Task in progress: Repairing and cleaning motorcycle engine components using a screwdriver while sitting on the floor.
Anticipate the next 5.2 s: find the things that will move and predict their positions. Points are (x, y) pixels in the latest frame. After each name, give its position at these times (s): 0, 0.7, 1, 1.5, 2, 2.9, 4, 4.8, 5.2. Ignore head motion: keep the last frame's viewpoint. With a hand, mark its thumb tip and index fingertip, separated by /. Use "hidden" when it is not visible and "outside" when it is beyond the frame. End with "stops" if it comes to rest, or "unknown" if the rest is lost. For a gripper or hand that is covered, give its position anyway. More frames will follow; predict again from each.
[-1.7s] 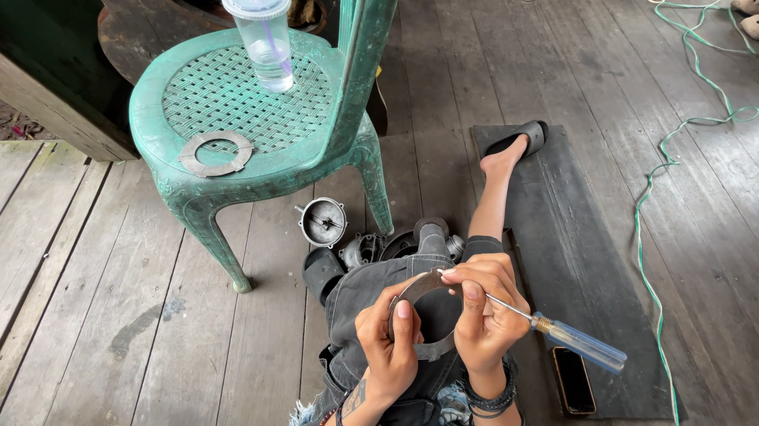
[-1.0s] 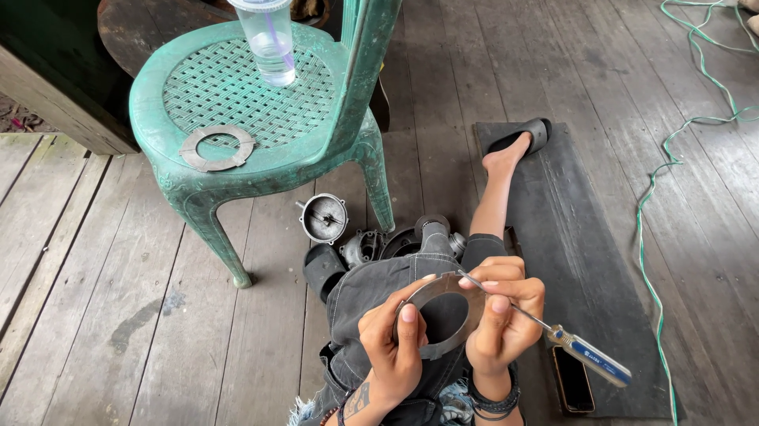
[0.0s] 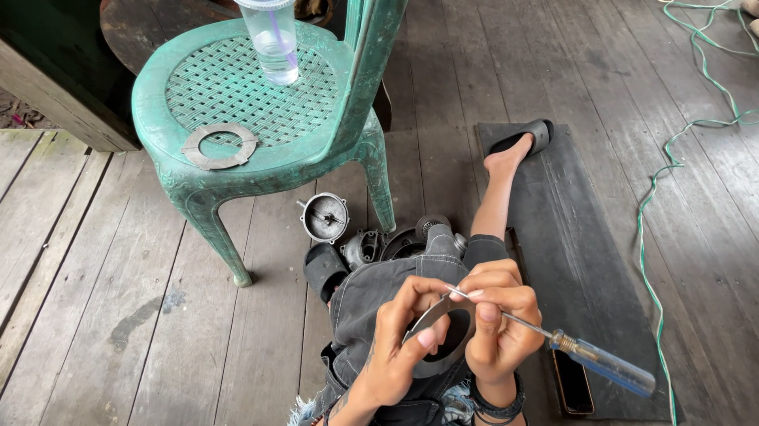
blue-handled screwdriver: (565, 343) (560, 352) (561, 349) (552, 355) (551, 350) (549, 353) (550, 350) (558, 350) (560, 356)
left hand: (432, 331)/(451, 291) (435, 312)/(454, 282) (435, 312)/(453, 281) (433, 310)/(452, 281) (432, 309)/(451, 282) (430, 310)/(449, 283) (431, 309)/(447, 281) (437, 315)/(452, 282) (441, 314)/(454, 285)
right hand: (479, 298)/(478, 299) (479, 305)/(475, 303) (469, 299)/(463, 298) (468, 299)/(463, 294) (468, 298)/(462, 294) (463, 298)/(461, 295) (463, 296)/(457, 292) (483, 304)/(470, 300) (482, 307)/(473, 303)

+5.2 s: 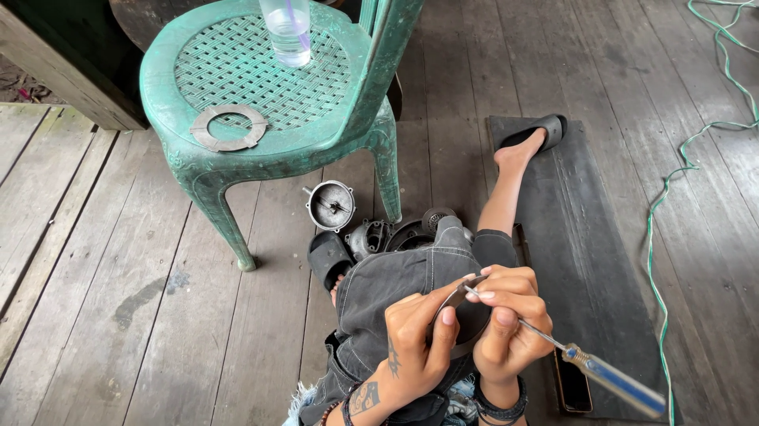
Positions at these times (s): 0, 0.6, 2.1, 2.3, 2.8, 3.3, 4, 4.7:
blue-handled screwdriver: (576, 356) (574, 352) (569, 341) stops
right hand: (497, 303)/(487, 299) (492, 299)/(481, 295) (484, 296)/(488, 292) (485, 295)/(488, 297) (482, 292)/(486, 293) (477, 292)/(482, 292) stops

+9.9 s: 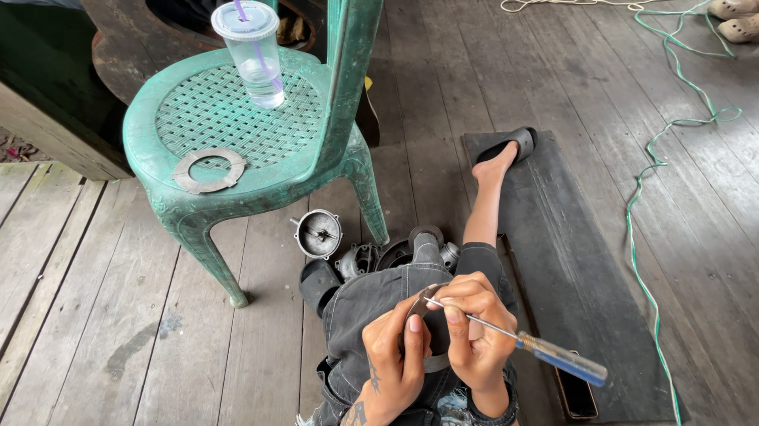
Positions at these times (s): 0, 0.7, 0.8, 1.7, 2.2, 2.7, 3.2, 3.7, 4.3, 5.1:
blue-handled screwdriver: (528, 342) (537, 342) (533, 344) (533, 338) (533, 341) (526, 352) (542, 354) (540, 362) (503, 308) (471, 316)
dark metal clutch plate ring: (432, 327) (434, 328) (431, 328) (433, 328) (433, 329) (433, 329) (438, 329) (437, 330) (430, 349) (450, 359)
gray metal clutch plate ring: (210, 169) (210, 169) (210, 169) (210, 169) (210, 169) (210, 169) (210, 169) (210, 169) (210, 169) (225, 182)
left hand: (419, 316)/(433, 292) (424, 318)/(435, 293) (423, 318)/(434, 292) (423, 317)/(436, 291) (423, 319)/(436, 290) (425, 323)/(439, 292) (425, 323)/(441, 293) (426, 330)/(440, 295) (247, 210)/(239, 176) (185, 194)/(188, 186)
right hand: (444, 305)/(445, 309) (456, 302)/(458, 303) (449, 305)/(449, 306) (450, 304)/(449, 303) (448, 302)/(446, 302) (450, 307)/(448, 303) (462, 319)/(440, 316) (477, 321)/(450, 308) (464, 279)/(439, 274) (455, 299)/(440, 297)

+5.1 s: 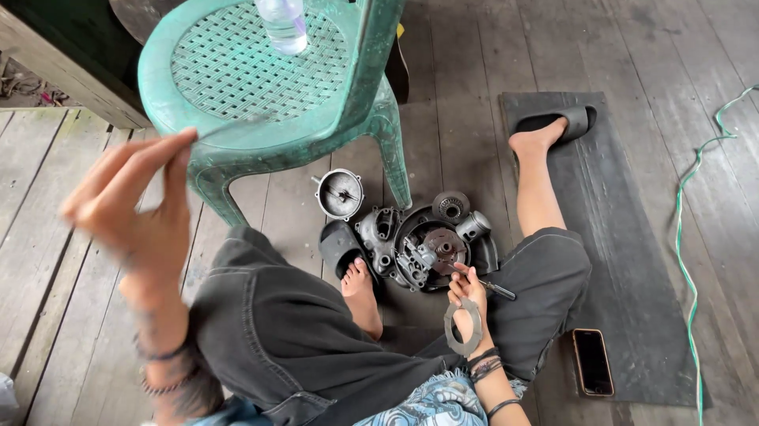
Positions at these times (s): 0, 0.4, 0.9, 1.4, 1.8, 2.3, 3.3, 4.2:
gray metal clutch plate ring: (231, 128) (432, 247) (443, 248) stops
green plastic chair: (279, 95) (279, 95) (279, 95) (279, 95) (279, 95) (270, 93) (101, 181) (63, 252)
clear plastic cup with purple straw: (282, 22) (282, 22) (282, 22) (282, 22) (282, 22) (282, 22) (9, 47) outside
left hand: (189, 139)/(191, 130) (406, 247)/(403, 229) (428, 250)/(425, 242) (426, 243)/(422, 230) (150, 129)/(113, 113) (164, 128)/(176, 136) (71, 259)/(80, 256) outside

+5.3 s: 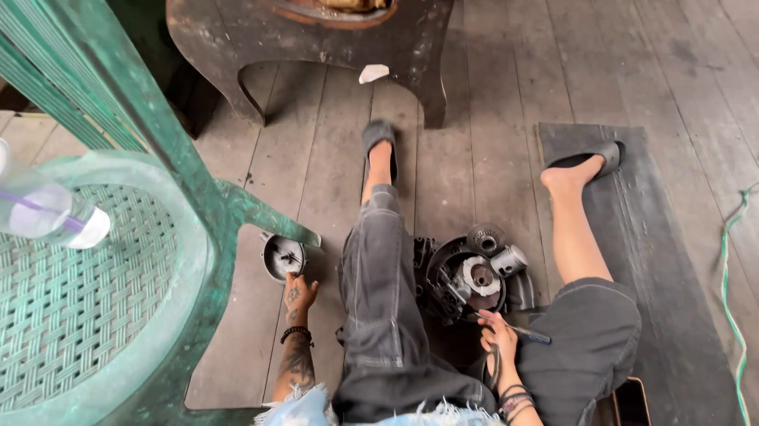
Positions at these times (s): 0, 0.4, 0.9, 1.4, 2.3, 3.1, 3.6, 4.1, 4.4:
blue-handled screwdriver: (519, 331) (520, 332) (522, 332) (525, 328) (525, 330) outside outside outside outside
dark metal clutch plate ring: (491, 366) (489, 366) (488, 365) (494, 367) (495, 363) (582, 344) (618, 387) (616, 397) (620, 412)
round metal engine cover: (283, 257) (290, 284) (362, 256) (421, 219) (454, 220) (546, 251) stops
left hand: (317, 281)/(305, 279) (299, 302)/(302, 299) (380, 253)/(372, 234) (419, 222)/(422, 197) (474, 261)/(469, 231) (568, 355)/(594, 264) outside/(633, 323) outside/(639, 333) outside/(643, 337)
right hand: (498, 313)/(484, 310) (498, 312)/(482, 307) (499, 310)/(484, 305) (505, 309)/(488, 305) (506, 315)/(488, 310) (629, 372)/(584, 342) (654, 401)/(636, 379) (656, 414)/(629, 392) (662, 420)/(640, 395)

